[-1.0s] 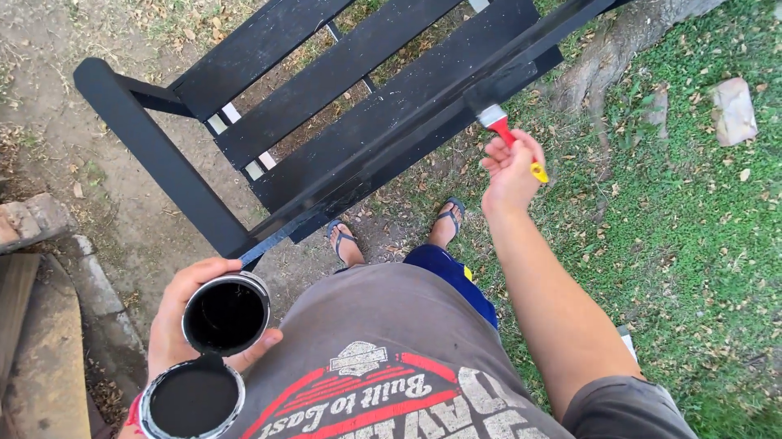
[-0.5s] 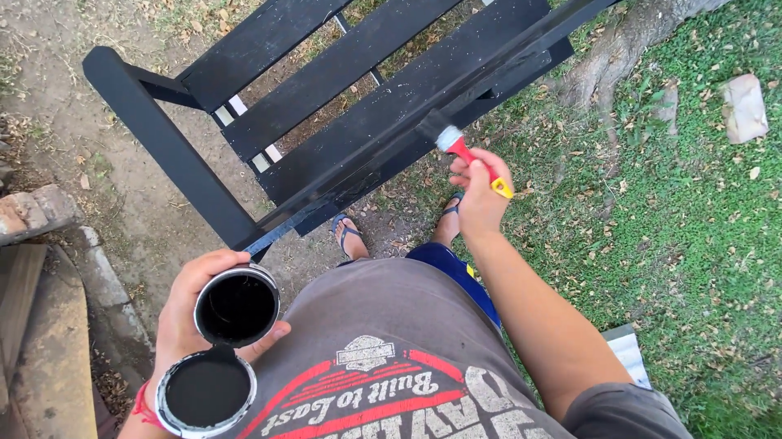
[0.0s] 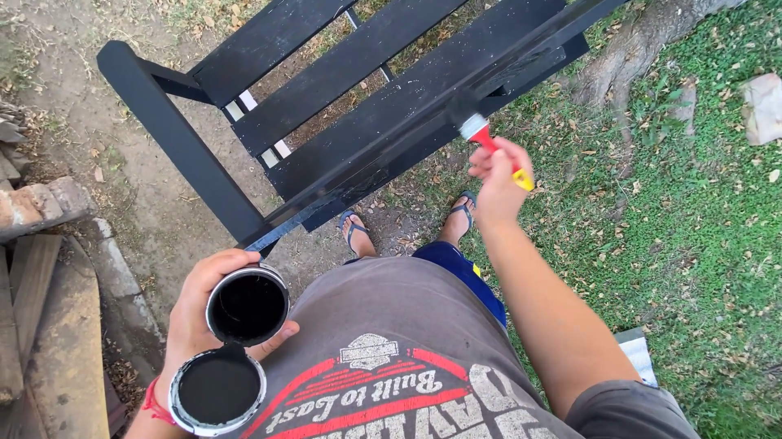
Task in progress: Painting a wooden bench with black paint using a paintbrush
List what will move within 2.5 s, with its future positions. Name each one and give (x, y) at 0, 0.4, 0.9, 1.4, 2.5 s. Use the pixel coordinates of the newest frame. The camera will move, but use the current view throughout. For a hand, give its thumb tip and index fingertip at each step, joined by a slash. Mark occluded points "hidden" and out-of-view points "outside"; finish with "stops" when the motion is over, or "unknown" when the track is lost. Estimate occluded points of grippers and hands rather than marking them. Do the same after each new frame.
red and yellow paintbrush: (484, 138) (480, 141) (464, 148) (435, 166) (591, 78)
black paint can with attached lid: (246, 311) (249, 307) (249, 304) (247, 304) (288, 293)
left hand: (295, 328)/(252, 262) (297, 325)/(251, 259) (296, 321)/(255, 254) (297, 321)/(255, 254) (337, 310)/(291, 245)
right hand: (497, 157)/(492, 140) (495, 153)/(486, 143) (470, 156)/(460, 149) (440, 173)/(429, 169) (598, 86)/(596, 77)

